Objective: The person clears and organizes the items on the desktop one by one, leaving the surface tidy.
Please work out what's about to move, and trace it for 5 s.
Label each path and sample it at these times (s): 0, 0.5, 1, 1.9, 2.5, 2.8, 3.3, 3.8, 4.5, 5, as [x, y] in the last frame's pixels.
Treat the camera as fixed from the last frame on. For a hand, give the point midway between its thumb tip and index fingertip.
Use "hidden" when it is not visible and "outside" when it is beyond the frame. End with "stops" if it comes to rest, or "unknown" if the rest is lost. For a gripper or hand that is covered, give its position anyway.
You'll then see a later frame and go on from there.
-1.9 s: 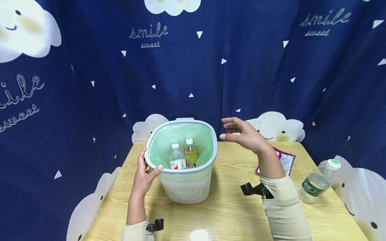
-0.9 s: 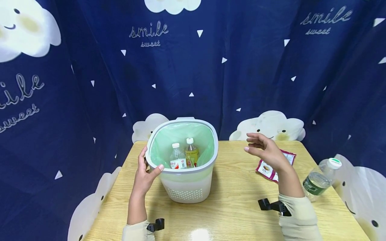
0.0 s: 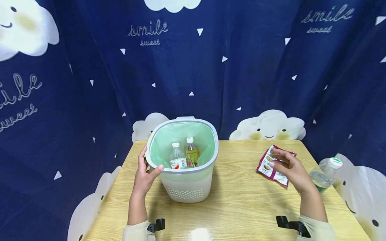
clear water bottle with green label: [320, 179] [320, 179] [320, 179] [320, 179] [319, 180] [319, 180] [317, 181] [309, 176] [297, 168] [286, 159]
right hand: [272, 157] [289, 168] [310, 175] [333, 181] [327, 179] [325, 177] [325, 178] [316, 174] [303, 164] [292, 155]

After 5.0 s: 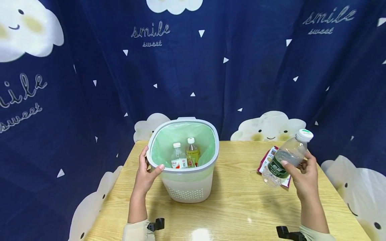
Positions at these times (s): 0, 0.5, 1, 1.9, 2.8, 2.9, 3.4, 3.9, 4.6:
clear water bottle with green label: [286, 159] [271, 149] [260, 133] [241, 109] [210, 105] [208, 106] [192, 111] [181, 119] [191, 158]
right hand: [293, 156] [277, 144] [266, 128] [246, 106] [214, 100] [211, 100] [195, 106] [183, 116] [184, 115]

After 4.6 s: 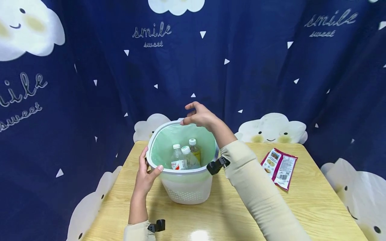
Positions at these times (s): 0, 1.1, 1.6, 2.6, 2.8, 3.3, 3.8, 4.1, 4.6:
right hand: [185, 116] [207, 129] [222, 133] [259, 149] [266, 152] [279, 158] [291, 162] [294, 167] [294, 173]

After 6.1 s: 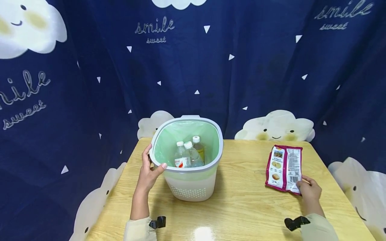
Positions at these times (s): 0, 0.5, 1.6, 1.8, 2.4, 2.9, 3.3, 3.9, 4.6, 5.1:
magenta and white snack bag: [284, 169] [283, 163] [270, 145] [269, 141] [263, 127] [257, 116] [249, 108] [237, 100] [217, 90] [198, 91]
right hand: [299, 179] [298, 174] [286, 157] [284, 154] [279, 141] [274, 130] [268, 121] [257, 114] [238, 103] [219, 102]

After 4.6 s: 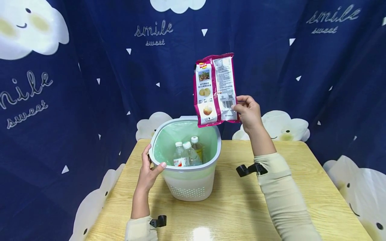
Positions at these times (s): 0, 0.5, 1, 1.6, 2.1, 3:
magenta and white snack bag: [215, 90] [197, 92] [186, 102] [180, 122] [181, 138] [184, 151]
right hand: [235, 103] [217, 102] [205, 109] [200, 121] [199, 130] unknown

